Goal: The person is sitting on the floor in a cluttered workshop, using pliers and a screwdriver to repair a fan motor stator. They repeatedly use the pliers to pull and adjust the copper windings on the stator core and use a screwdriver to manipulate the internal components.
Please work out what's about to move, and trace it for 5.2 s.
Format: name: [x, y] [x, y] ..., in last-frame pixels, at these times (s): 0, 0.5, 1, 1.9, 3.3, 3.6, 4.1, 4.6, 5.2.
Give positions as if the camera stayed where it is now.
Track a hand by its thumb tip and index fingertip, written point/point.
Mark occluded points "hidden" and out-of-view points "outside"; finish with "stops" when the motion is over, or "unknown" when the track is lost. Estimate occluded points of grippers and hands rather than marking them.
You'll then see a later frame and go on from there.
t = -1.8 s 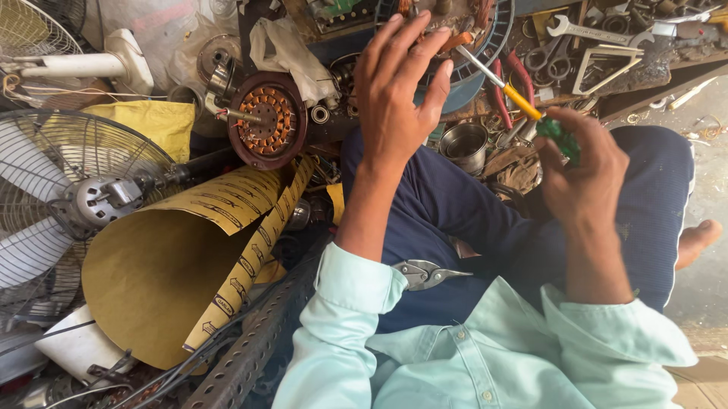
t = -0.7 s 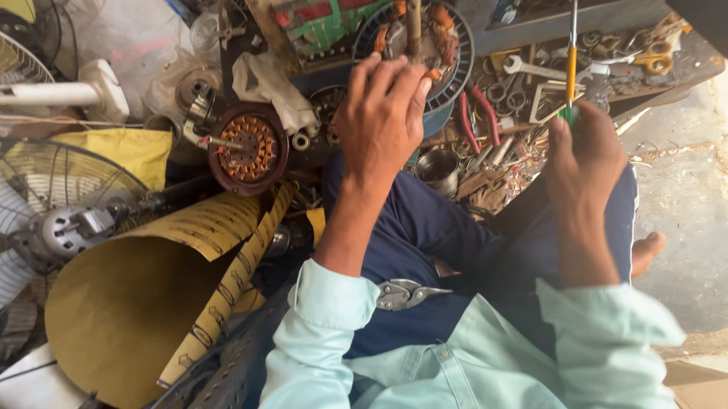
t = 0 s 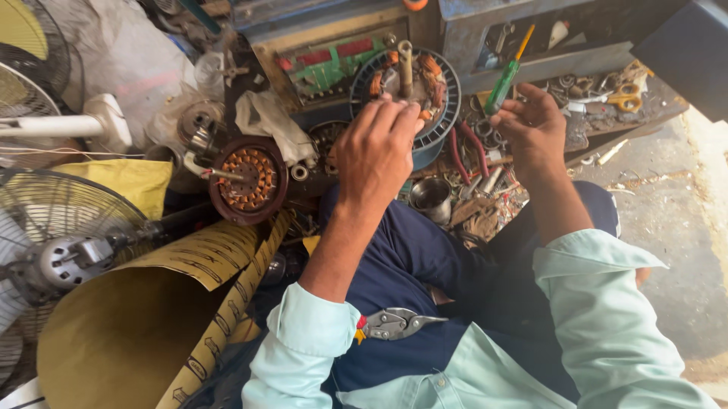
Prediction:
snips with red and yellow handles: [384, 325] [384, 325] [390, 344] [500, 303] [479, 228] [478, 221] [499, 227] [509, 228] [515, 224]
fan motor stator in round vented housing: [406, 95] [407, 93] [413, 96] [410, 104] [410, 104] [410, 104] [413, 103] [416, 107] [412, 111]
left hand: [421, 121]/[416, 106] [423, 117]/[414, 110] [411, 124]/[415, 103] [417, 259]/[411, 234] [432, 143]/[444, 142] [435, 143]/[442, 144] [424, 141]/[415, 110] [422, 140]/[418, 112] [419, 142]/[417, 118]
right hand: [504, 115]/[524, 87] [435, 249]/[431, 235] [394, 344]/[394, 305] [559, 257]/[537, 208] [489, 244]/[495, 226] [486, 239]/[494, 221] [492, 236]/[496, 218] [495, 236]/[499, 220] [502, 225]/[506, 214]

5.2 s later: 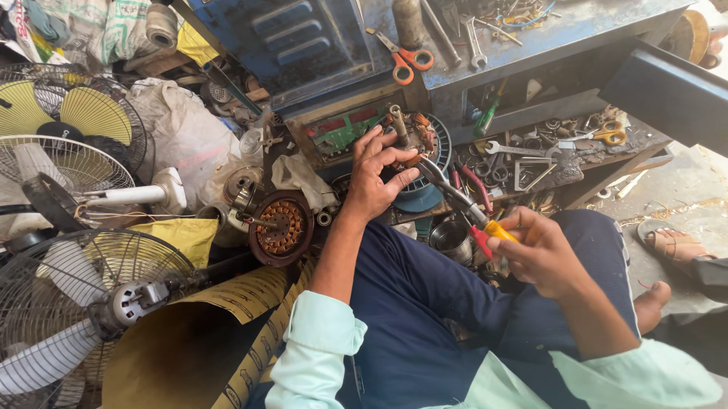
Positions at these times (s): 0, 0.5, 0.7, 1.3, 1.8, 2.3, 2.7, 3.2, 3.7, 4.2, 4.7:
snips with red and yellow handles: [477, 220] [480, 213] [478, 213] [472, 211] [472, 215] [469, 224] [468, 221] [461, 213] [466, 212] [472, 217] [479, 221]
fan motor stator in round vented housing: [409, 150] [410, 149] [409, 151] [394, 138] [396, 142] [395, 140] [399, 140] [396, 141] [401, 142] [399, 144] [387, 141]
left hand: [418, 174]/[414, 155] [417, 174]/[414, 155] [417, 174]/[413, 156] [411, 160]/[394, 138] [405, 110]/[413, 116] [411, 113]/[411, 111] [411, 109]/[411, 111] [409, 108]/[409, 111] [429, 129]/[407, 110] [426, 127]/[405, 109] [397, 111]/[405, 120]
right hand: [496, 241]/[500, 232] [502, 235]/[503, 227] [500, 228]/[499, 226] [495, 242]/[491, 222] [503, 242]/[499, 229] [496, 240]/[489, 236] [487, 237]/[483, 230] [495, 235]/[487, 226] [496, 229]/[482, 216] [473, 249]/[467, 255] [464, 249]/[477, 260]

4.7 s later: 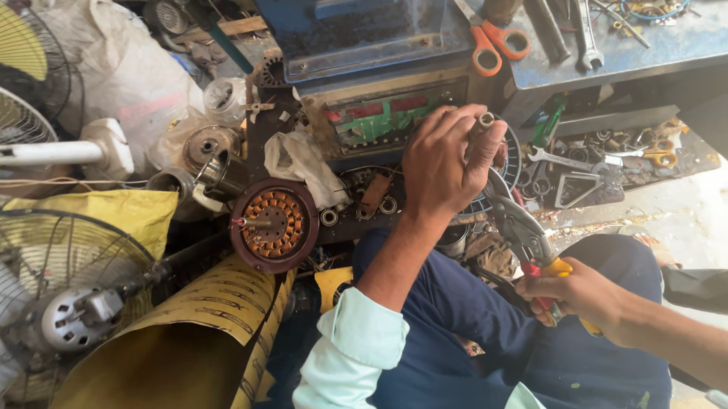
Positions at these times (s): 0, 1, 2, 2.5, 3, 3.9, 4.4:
snips with red and yellow handles: [537, 252] [531, 284] [513, 278] [515, 274] [515, 273] [519, 262] [521, 275]
fan motor stator in round vented housing: [470, 161] [469, 157] [462, 163] [460, 155] [460, 160] [463, 162] [455, 170]
left hand: [501, 127]/[487, 129] [499, 124]/[481, 116] [466, 200]/[462, 174] [471, 193]/[468, 173] [471, 197]/[474, 179] [473, 202]/[476, 187] [480, 248]/[474, 246]
right hand: [518, 285]/[530, 297] [497, 292]/[502, 297] [513, 310]/[513, 289] [516, 307]/[521, 282] [514, 301]/[522, 269] [521, 280]/[515, 279] [530, 308]/[513, 271]

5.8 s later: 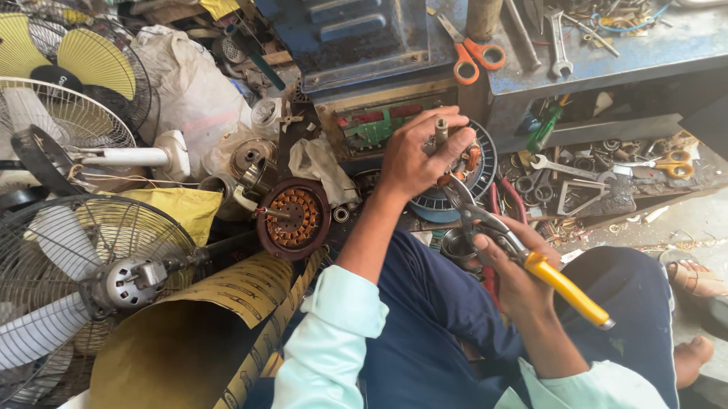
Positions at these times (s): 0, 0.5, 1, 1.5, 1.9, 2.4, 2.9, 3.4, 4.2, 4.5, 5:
snips with red and yellow handles: [506, 245] [494, 251] [495, 240] [492, 233] [500, 234] [489, 243] [491, 251] [491, 250] [485, 247] [493, 254] [497, 254]
left hand: [467, 136]/[459, 115] [462, 136]/[456, 120] [457, 132]/[457, 120] [461, 131]/[460, 125] [470, 231]/[413, 207] [549, 314]/[476, 258] [445, 157]/[404, 122] [459, 136]/[453, 120] [462, 138]/[454, 115] [472, 137]/[457, 121] [461, 131]/[455, 118]
right hand: [482, 242]/[489, 216] [478, 238]/[487, 219] [476, 225]/[483, 208] [473, 214]/[479, 199] [472, 219]/[494, 206] [542, 259]/[515, 248] [516, 269]/[482, 286] [481, 289]/[485, 294] [472, 267]/[479, 284] [476, 288]/[481, 299] [477, 285]/[486, 296]

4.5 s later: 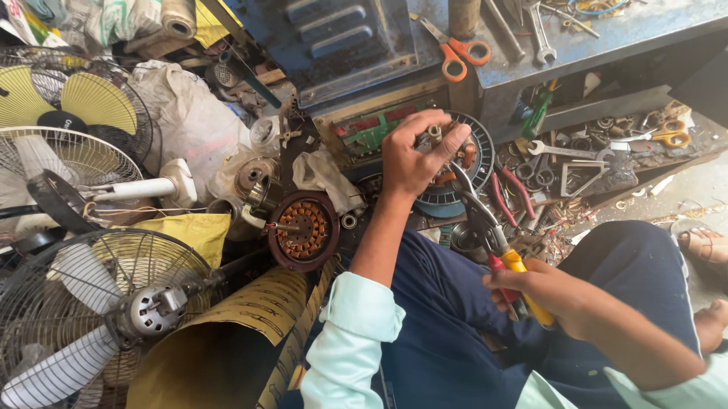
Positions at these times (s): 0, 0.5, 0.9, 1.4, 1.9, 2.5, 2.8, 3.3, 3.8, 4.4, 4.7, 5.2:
snips with red and yellow handles: [497, 244] [502, 244] [508, 243] [516, 237] [499, 253] [501, 259] [503, 245] [502, 237] [501, 229] [492, 228] [491, 231] [510, 233]
left hand: [463, 133]/[448, 119] [452, 128]/[445, 116] [451, 129]/[444, 123] [451, 126]/[439, 120] [449, 119]/[436, 114] [408, 201]/[397, 197] [480, 249]/[495, 246] [492, 239]/[498, 238] [485, 224]/[464, 223] [447, 133]/[437, 136] [448, 132]/[433, 135] [448, 127]/[432, 126]
right hand: [485, 278]/[490, 289] [485, 275]/[495, 285] [489, 260]/[504, 279] [501, 255]/[517, 279] [490, 271]/[507, 263] [498, 281]/[507, 268] [501, 270]/[506, 259] [503, 264]/[509, 242] [532, 269]/[531, 269] [534, 254]/[531, 265] [514, 259]/[492, 247] [509, 269]/[516, 281]

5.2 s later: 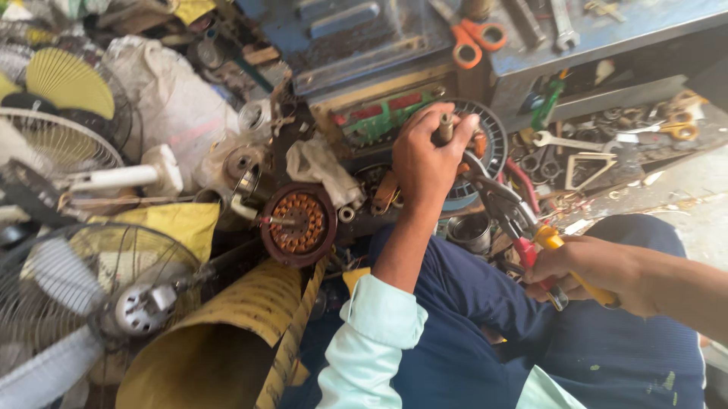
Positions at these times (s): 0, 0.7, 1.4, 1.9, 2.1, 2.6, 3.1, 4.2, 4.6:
snips with red and yellow handles: [528, 231] [539, 230] [541, 221] [497, 236] [507, 237] [503, 251] [513, 249] [532, 237] [525, 243]
fan motor stator in round vented housing: [455, 145] [440, 151] [444, 143] [452, 146] stops
left hand: [472, 117]/[453, 116] [447, 118]/[446, 124] [456, 119]/[447, 123] [462, 121]/[452, 119] [468, 126]/[451, 118] [478, 136]/[449, 131] [464, 143]/[438, 128] [457, 179]/[452, 166] [457, 183]/[448, 164]
right hand: [527, 269]/[531, 281] [530, 264]/[549, 275] [527, 245]/[558, 262] [485, 259]/[489, 253] [497, 267]/[508, 262] [495, 285]/[521, 286] [509, 275]/[534, 294] [534, 257]/[550, 275] [529, 266]/[534, 286]

